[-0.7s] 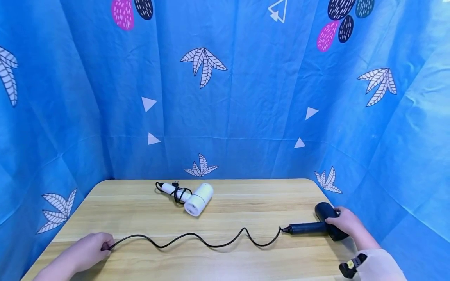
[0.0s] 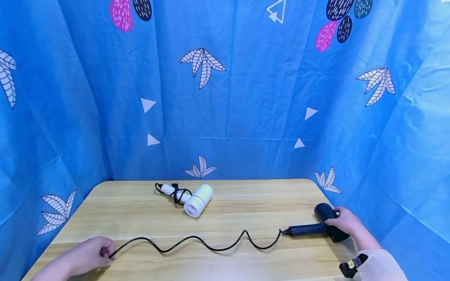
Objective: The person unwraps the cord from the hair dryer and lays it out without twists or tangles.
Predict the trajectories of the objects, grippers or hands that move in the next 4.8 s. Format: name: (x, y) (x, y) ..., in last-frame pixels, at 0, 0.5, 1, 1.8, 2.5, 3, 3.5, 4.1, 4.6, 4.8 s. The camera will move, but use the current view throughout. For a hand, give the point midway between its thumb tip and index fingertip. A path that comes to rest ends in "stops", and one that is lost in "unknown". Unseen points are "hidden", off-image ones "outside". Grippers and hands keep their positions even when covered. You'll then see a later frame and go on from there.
left hand: (108, 261) (113, 257) (116, 256) (120, 251) (121, 245) (123, 243) (125, 238) (132, 230) (136, 226) (138, 224)
right hand: (329, 215) (329, 215) (329, 215) (328, 213) (328, 211) (326, 210) (323, 207) (315, 204) (306, 202) (301, 202)

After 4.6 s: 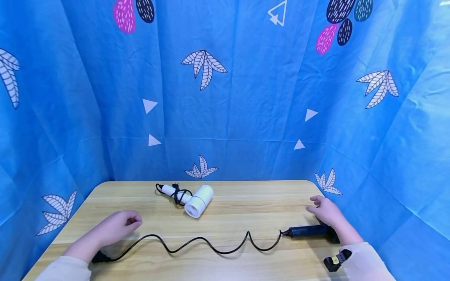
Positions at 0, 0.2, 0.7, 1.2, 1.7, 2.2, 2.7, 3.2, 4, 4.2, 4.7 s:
left hand: (137, 226) (139, 224) (147, 219) (155, 215) (161, 209) (166, 205) (172, 200) (175, 196) (180, 188) stops
right hand: (307, 203) (302, 203) (290, 202) (279, 200) (267, 198) (255, 194) (244, 188) (236, 189) (221, 188) (217, 189) (209, 189)

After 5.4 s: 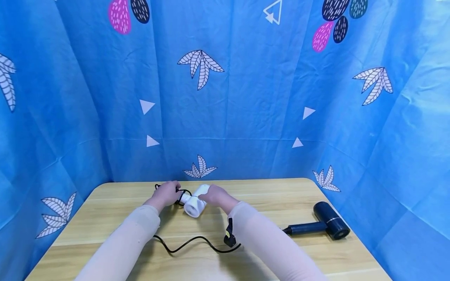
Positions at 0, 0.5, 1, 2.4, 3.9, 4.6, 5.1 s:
left hand: (177, 190) (178, 193) (176, 193) (170, 201) (166, 209) (168, 210) (172, 206)

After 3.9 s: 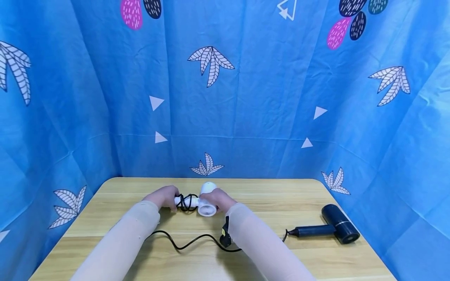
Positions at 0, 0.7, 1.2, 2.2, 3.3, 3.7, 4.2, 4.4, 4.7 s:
white hair dryer with black cord: (200, 201) (202, 202) (206, 198) (212, 192) (219, 184) (222, 186) (224, 186) (226, 187) (228, 188)
left hand: (174, 205) (175, 206) (179, 203) (186, 197) (190, 186) (192, 187) (192, 189) stops
right hand: (202, 199) (204, 198) (208, 194) (214, 189) (221, 181) (224, 182) (226, 182) (228, 183) (230, 184)

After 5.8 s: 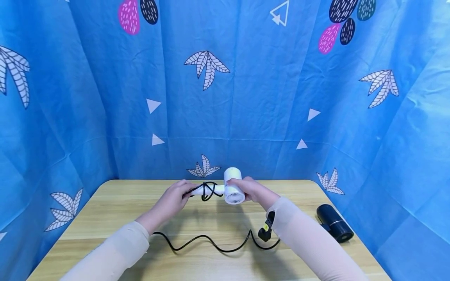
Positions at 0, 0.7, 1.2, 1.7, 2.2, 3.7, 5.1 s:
white hair dryer with black cord: (225, 189) (226, 192) (227, 193) (229, 193) (230, 190) (234, 186) (238, 188)
left hand: (192, 191) (192, 188) (194, 187) (194, 189) (186, 194) (192, 201) (191, 195)
right hand: (227, 185) (228, 187) (230, 188) (232, 187) (233, 184) (237, 182) (240, 184)

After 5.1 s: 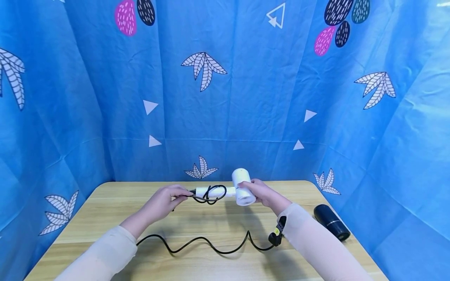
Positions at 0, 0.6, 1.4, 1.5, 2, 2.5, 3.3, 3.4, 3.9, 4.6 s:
left hand: (186, 197) (189, 190) (192, 183) (193, 182) (194, 182) (192, 187) (189, 198) (189, 200) (190, 205) (190, 210)

